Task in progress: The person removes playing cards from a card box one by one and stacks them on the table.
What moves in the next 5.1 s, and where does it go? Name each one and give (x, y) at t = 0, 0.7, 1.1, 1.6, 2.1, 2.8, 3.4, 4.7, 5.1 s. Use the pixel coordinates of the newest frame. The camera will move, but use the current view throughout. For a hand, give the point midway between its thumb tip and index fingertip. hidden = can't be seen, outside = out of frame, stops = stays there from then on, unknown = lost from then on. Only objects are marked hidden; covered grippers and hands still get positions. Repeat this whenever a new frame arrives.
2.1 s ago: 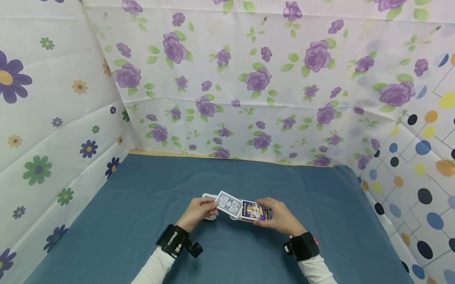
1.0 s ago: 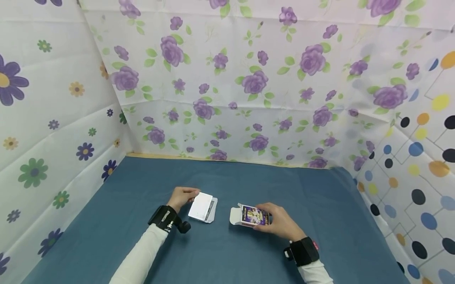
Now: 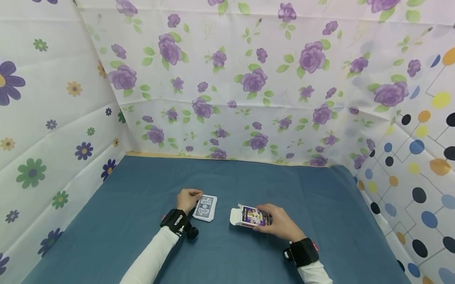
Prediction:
blue-backed playing card: hidden hidden hidden hidden (236, 213) (229, 211) (222, 212) (205, 207) (206, 207)
left hand: (201, 192) (200, 191) (224, 202) (237, 215) (233, 213) (220, 208) (212, 197) (201, 192) (201, 192)

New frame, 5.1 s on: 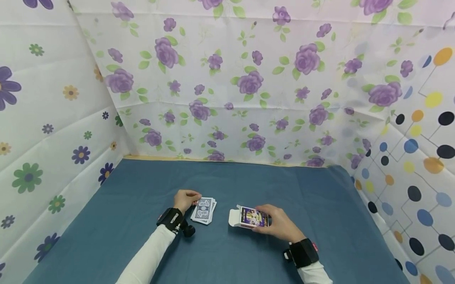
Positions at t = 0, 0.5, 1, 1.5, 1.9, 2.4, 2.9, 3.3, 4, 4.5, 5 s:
blue-backed playing card: hidden hidden hidden hidden hidden (232, 216) (226, 211) (216, 211) (202, 206) stops
left hand: (199, 194) (202, 192) (234, 214) (233, 216) (233, 217) (226, 215) (216, 206) (207, 199) (196, 192) stops

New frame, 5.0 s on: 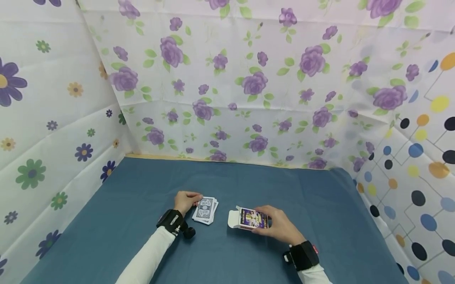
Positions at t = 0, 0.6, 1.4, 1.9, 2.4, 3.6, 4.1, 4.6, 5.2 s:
blue-backed playing card: hidden hidden hidden (233, 218) (230, 214) (204, 205) stops
left hand: (200, 194) (228, 208) (233, 220) (231, 218) (222, 213) (197, 193) stops

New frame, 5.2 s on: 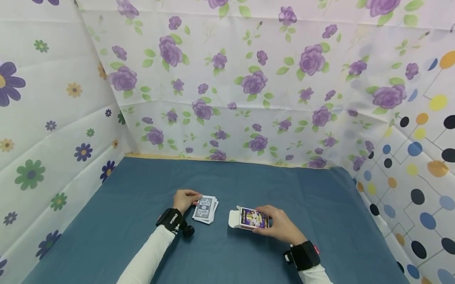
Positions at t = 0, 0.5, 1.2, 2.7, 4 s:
left hand: (199, 193) (225, 207) (234, 218) (201, 198) (199, 193)

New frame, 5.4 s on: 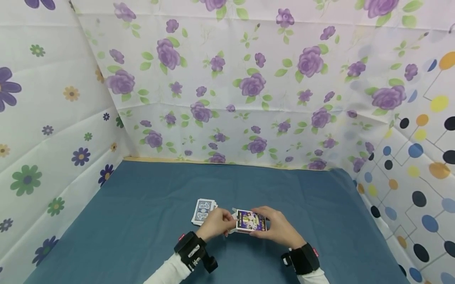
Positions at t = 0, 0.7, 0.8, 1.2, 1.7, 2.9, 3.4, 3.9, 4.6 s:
blue-backed playing card: hidden (232, 218) (229, 219) (225, 217) (215, 219) (202, 211) stops
left hand: (233, 222) (227, 220) (225, 219) (217, 215) (204, 204) (199, 195) (199, 195) (228, 213) (232, 222)

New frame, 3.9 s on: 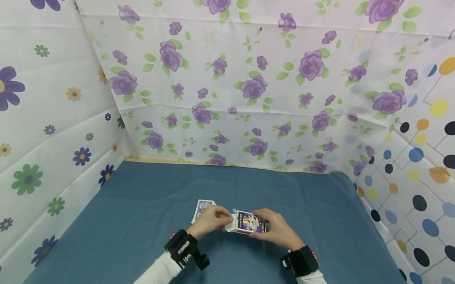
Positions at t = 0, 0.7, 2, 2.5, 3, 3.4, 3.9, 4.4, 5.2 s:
blue-backed playing card: hidden hidden (225, 215) (208, 202) (195, 208) (200, 209) (202, 210) stops
left hand: (228, 215) (232, 224) (212, 211) (195, 197) (188, 192) (195, 193) (198, 195) (198, 195) (233, 222)

